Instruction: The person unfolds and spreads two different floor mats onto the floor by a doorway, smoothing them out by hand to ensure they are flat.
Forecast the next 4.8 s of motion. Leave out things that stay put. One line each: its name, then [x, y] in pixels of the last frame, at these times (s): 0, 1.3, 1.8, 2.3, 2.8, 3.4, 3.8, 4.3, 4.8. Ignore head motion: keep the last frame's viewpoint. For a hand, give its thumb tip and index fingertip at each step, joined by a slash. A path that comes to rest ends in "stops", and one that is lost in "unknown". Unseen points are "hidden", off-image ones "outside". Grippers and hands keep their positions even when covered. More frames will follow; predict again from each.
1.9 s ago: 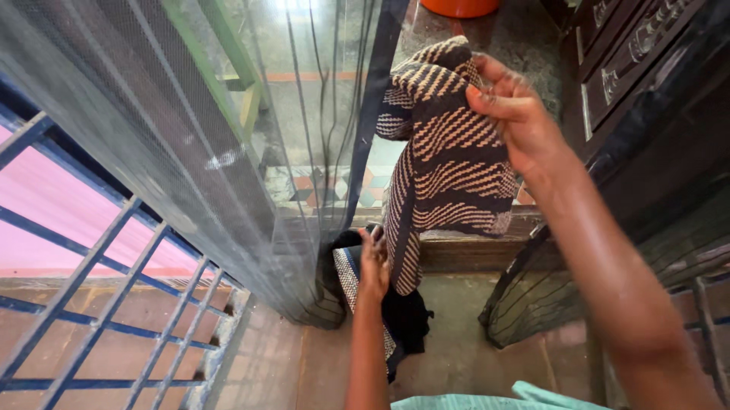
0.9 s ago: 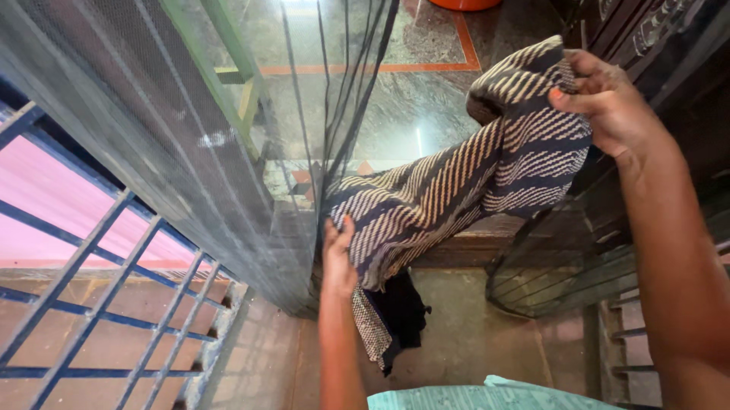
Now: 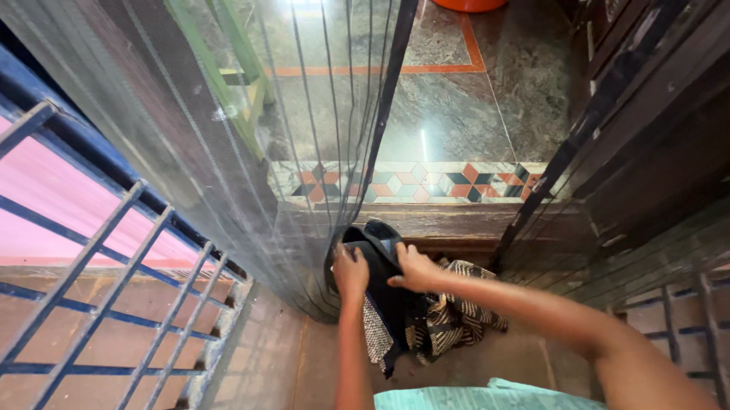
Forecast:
striped mat with blue lines: [382, 290] [467, 195] [477, 202] [489, 227] [505, 174] [450, 125] [445, 140] [442, 140] [434, 150]
left hand: [357, 248]/[341, 238] [378, 262]/[424, 252] [396, 248]/[381, 217] [424, 249]/[426, 240] [353, 145]/[360, 135] [377, 126]/[356, 102] [393, 198]/[380, 182] [388, 179]/[377, 165] [389, 186]/[378, 174]
right hand: [392, 283]/[399, 250] [506, 90]/[513, 83] [546, 109]/[550, 109] [546, 151]/[555, 140] [703, 102]/[689, 98] [542, 96]/[553, 96] [483, 182]/[496, 169] [474, 188]/[476, 170] [464, 184]/[469, 192]

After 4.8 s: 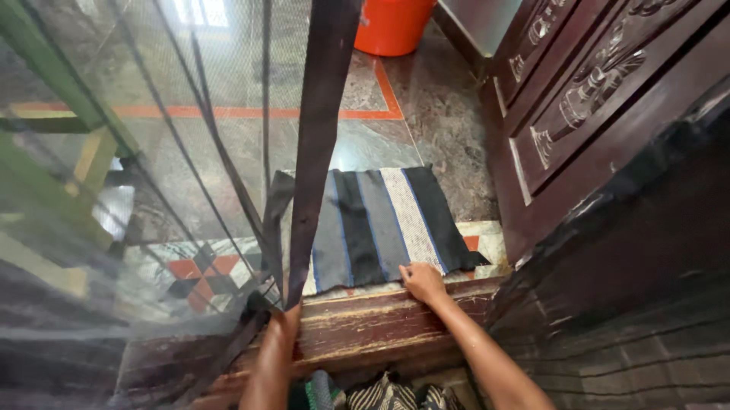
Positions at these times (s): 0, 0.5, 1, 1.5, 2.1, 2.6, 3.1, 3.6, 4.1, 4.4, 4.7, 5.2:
left hand: [305, 275]/[289, 258] [320, 270]/[308, 253] [329, 270]/[320, 248] [339, 269]/[333, 252] [346, 287]/[340, 261] [344, 278]/[335, 253] [342, 276]/[335, 252] [338, 273]/[335, 250] [339, 271]/[336, 248] [337, 271]/[335, 249] [336, 274]/[332, 252] [337, 275]/[333, 255]
right hand: [400, 268]/[406, 274] [400, 269]/[408, 275] [400, 270]/[405, 271] [399, 273]/[396, 261] [389, 266]/[395, 259] [329, 221]/[346, 197] [338, 191]/[357, 170] [370, 192]/[385, 169] [360, 188]/[376, 168] [349, 182]/[366, 166] [330, 194]/[345, 175] [330, 227]/[347, 203]

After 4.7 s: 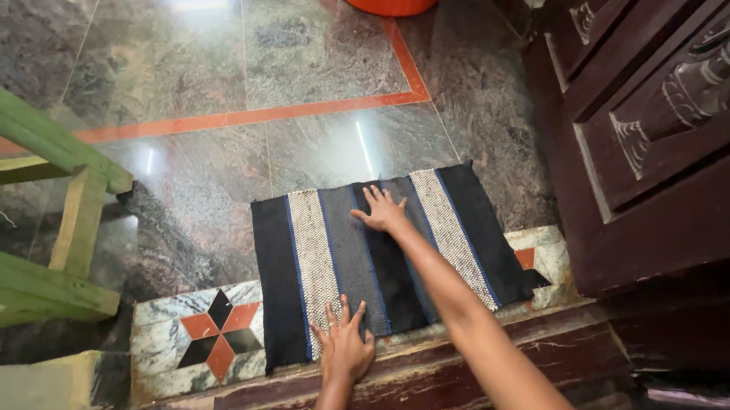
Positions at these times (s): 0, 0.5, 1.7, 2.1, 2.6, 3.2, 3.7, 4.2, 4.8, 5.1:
left hand: [366, 336]/[359, 303] [367, 335]/[360, 305] [381, 332]/[377, 333] [384, 332]/[372, 335] [380, 331]/[369, 339] outside outside unknown
right hand: [350, 217]/[366, 189] [353, 261]/[371, 227] [425, 349]/[435, 316] [420, 359]/[431, 333] [422, 361]/[433, 339] [419, 376]/[429, 345] outside outside outside outside

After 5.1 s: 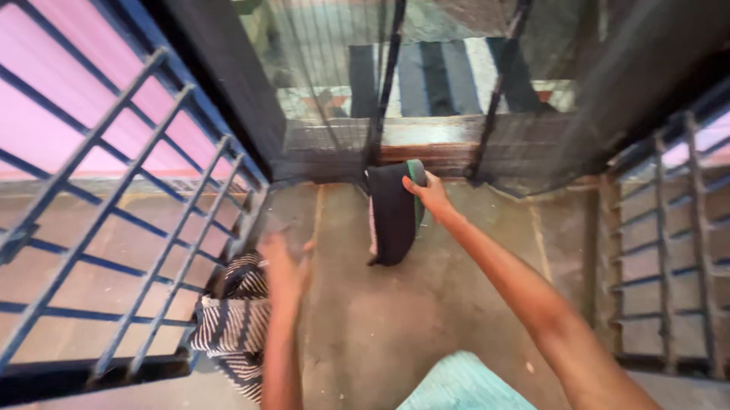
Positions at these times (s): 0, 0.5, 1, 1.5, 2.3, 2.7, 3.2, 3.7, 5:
striped mat with green lines: [394, 211] [420, 240] [388, 246] [391, 245] [395, 208] [440, 242] [437, 258] [439, 252] [439, 252]
dark mesh curtain panel: [325, 91] [325, 91] [325, 91] [325, 91] [325, 91] [325, 91] [325, 91] [325, 91] [238, 118]
dark mesh curtain panel: [553, 108] [553, 108] [553, 108] [553, 108] [553, 108] [553, 108] [553, 108] [641, 114] [705, 187]
left hand: [311, 250]/[285, 230] [409, 234]/[388, 224] [347, 241]/[338, 238] [374, 246]/[383, 245] [267, 108]/[292, 102] [321, 261]/[325, 257] [337, 260]/[326, 244] [380, 249]/[369, 224] [283, 221]/[269, 196]
right hand: [404, 180]/[407, 175] [431, 189]/[439, 196] [468, 204]/[479, 203] [404, 248]/[398, 262] [471, 185]/[450, 195] [578, 222]/[594, 231] [542, 271]/[548, 239] [497, 242]/[498, 244] [489, 227]/[507, 197]

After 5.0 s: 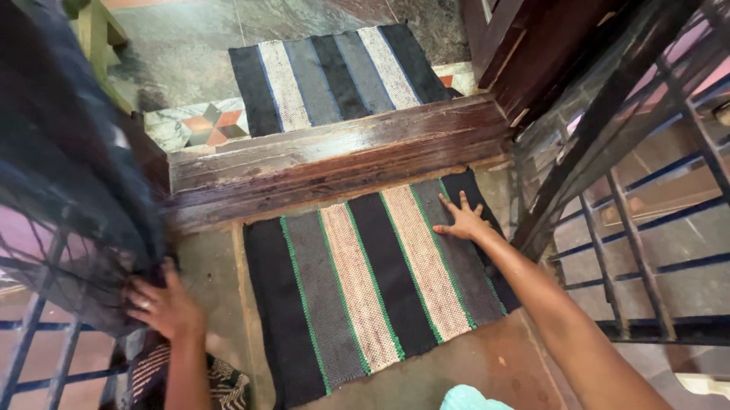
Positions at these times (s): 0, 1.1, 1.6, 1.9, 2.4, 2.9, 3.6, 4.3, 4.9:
dark mesh curtain panel: [80, 182] [207, 185] stops
left hand: [194, 289]/[165, 263] [363, 315]/[321, 274] [387, 314]/[364, 282] [355, 303]/[317, 276] [329, 319]/[297, 299] [336, 277]/[324, 256] [310, 260]/[288, 244] [315, 259]/[298, 236] [344, 292]/[310, 270]
right hand: [433, 232]/[442, 196] [445, 302]/[442, 237] [408, 350]/[382, 283] [427, 321]/[415, 253] [455, 296]/[465, 241] [351, 237]/[360, 202] [354, 233]/[361, 202] [395, 214]/[414, 181] [440, 247]/[459, 204]

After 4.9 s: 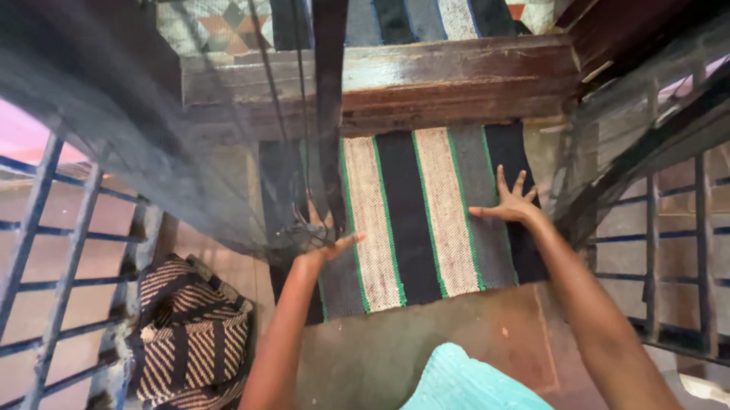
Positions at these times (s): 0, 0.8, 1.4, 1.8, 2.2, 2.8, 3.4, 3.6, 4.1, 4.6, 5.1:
black and beige diagonal-patterned mat: [192, 336] [192, 336] [192, 336] [192, 336] [192, 336] [192, 336] [192, 336] [192, 336] [183, 361] [185, 390] outside
left hand: [359, 238]/[326, 209] [397, 253]/[386, 223] [356, 270]/[331, 242] [358, 269]/[332, 242] [423, 289]/[416, 257] [400, 291]/[393, 257] [355, 289]/[357, 272] [250, 324]/[243, 306] [118, 409]/[137, 381] [140, 400]/[132, 377] outside
right hand: [469, 207]/[501, 163] [403, 249]/[408, 214] [460, 245]/[473, 212] [461, 251]/[473, 214] [478, 268]/[491, 238] [430, 304]/[415, 274] [418, 307]/[398, 284] [374, 323]/[352, 298] [189, 318]/[214, 266] [179, 335]/[189, 323] outside

